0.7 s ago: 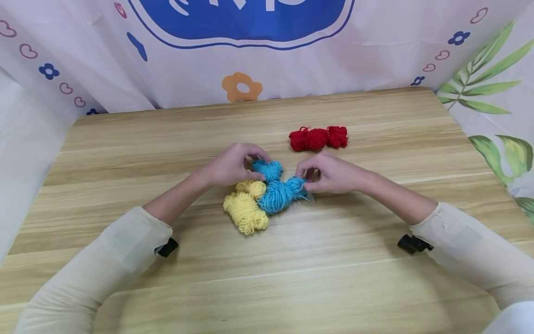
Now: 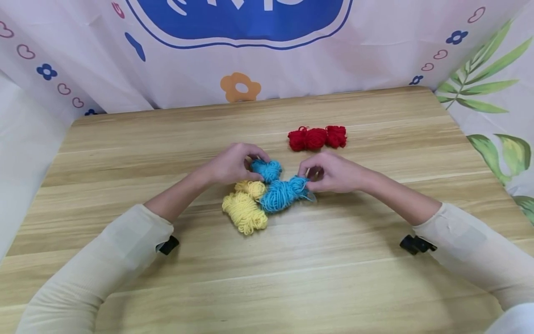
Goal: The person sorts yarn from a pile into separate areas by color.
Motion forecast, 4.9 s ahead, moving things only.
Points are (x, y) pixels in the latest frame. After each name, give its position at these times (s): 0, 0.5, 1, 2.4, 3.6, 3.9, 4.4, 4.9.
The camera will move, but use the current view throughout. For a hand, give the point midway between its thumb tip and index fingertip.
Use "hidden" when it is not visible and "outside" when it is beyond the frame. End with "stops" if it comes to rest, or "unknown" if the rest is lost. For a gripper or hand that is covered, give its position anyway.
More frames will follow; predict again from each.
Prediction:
small blue yarn bundle: (266, 171) (267, 170) (267, 171) (266, 171) (262, 167) (261, 166) (258, 164) (257, 163)
large blue yarn bundle: (284, 194) (284, 193) (287, 190) (297, 156) (292, 141) (291, 139) (288, 137) (285, 136)
left hand: (260, 171) (260, 171) (260, 171) (257, 171) (252, 167) (251, 166) (247, 163) (246, 163)
right hand: (296, 186) (296, 187) (299, 184) (310, 156) (306, 143) (306, 141) (302, 139) (297, 138)

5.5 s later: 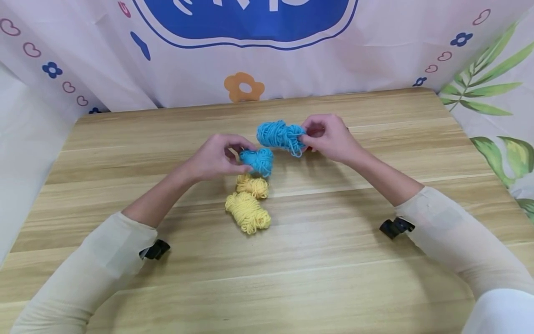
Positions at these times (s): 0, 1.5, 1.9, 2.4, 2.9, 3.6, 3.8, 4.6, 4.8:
small blue yarn bundle: (257, 161) (246, 154) (243, 154) (238, 154) (236, 151) (230, 150) (227, 149) (222, 145) (220, 144)
large blue yarn bundle: (282, 136) (265, 138) (262, 139) (259, 140) (259, 136) (259, 139) stops
left hand: (247, 161) (234, 156) (232, 155) (227, 156) (226, 154) (219, 151) (216, 151) (211, 147) (210, 145)
right hand: (293, 138) (273, 139) (270, 139) (268, 138) (267, 132) (266, 135) stops

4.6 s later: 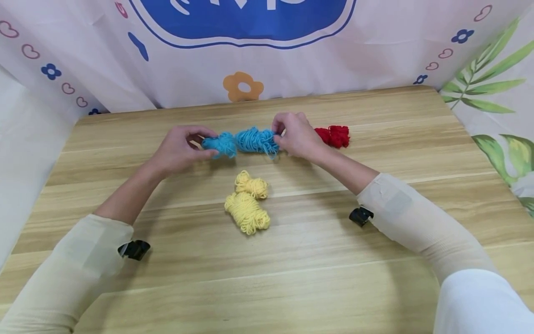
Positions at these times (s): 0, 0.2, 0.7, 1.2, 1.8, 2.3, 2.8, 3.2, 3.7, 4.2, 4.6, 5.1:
left hand: (210, 147) (208, 145) (207, 144) (209, 143) (211, 144) (211, 145) (207, 144) (205, 144) (213, 148) (222, 156) (228, 163) (231, 169)
right hand: (266, 137) (267, 138) (267, 139) (268, 140) (268, 140) (268, 140) (269, 140) (268, 141) (271, 142) (276, 144) (276, 147) (277, 150)

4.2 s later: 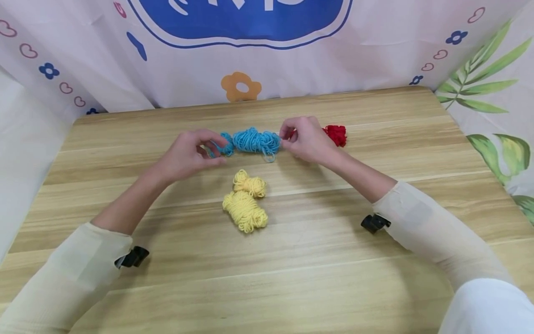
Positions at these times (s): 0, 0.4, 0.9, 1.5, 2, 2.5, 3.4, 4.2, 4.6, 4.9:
left hand: (220, 155) (226, 162) (229, 168) (233, 171) (232, 177) (233, 187) (236, 206) (232, 210) stops
right hand: (274, 143) (273, 146) (275, 150) (275, 156) (273, 159) (270, 161) (259, 164) (255, 166) stops

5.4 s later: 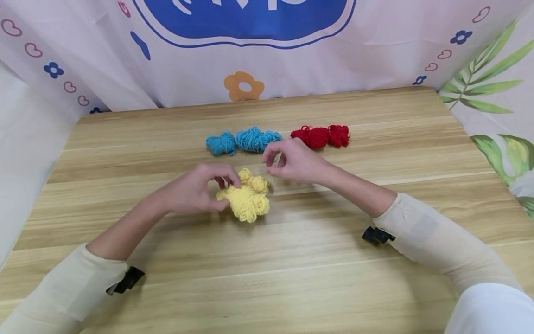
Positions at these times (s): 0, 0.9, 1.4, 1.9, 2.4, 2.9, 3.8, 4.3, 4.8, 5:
large yellow yarn bundle: (244, 202) (231, 179) (220, 166) (212, 157) (205, 153) (199, 150) (182, 144) (171, 145) (165, 147) (163, 148)
left hand: (227, 196) (210, 176) (202, 165) (195, 158) (189, 154) (183, 151) (165, 145) (155, 146) (150, 148) (148, 149)
right hand: (258, 168) (258, 172) (256, 178) (253, 183) stops

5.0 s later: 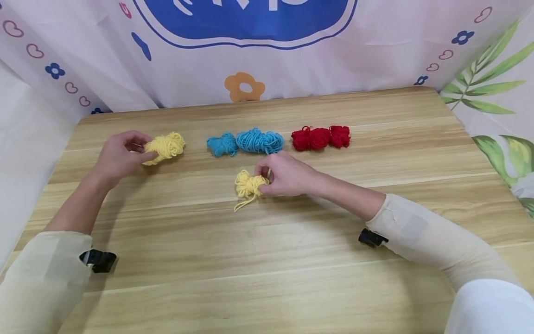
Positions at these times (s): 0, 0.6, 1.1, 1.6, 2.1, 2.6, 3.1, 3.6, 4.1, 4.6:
small yellow yarn bundle: (250, 185) (244, 176) (231, 168) (226, 163) (219, 160) (211, 161) (205, 162) (202, 162) (196, 164) (190, 166)
right hand: (251, 185) (246, 178) (233, 170) (229, 166) (221, 164) (214, 163) (208, 163) (205, 163) (199, 164) (192, 166)

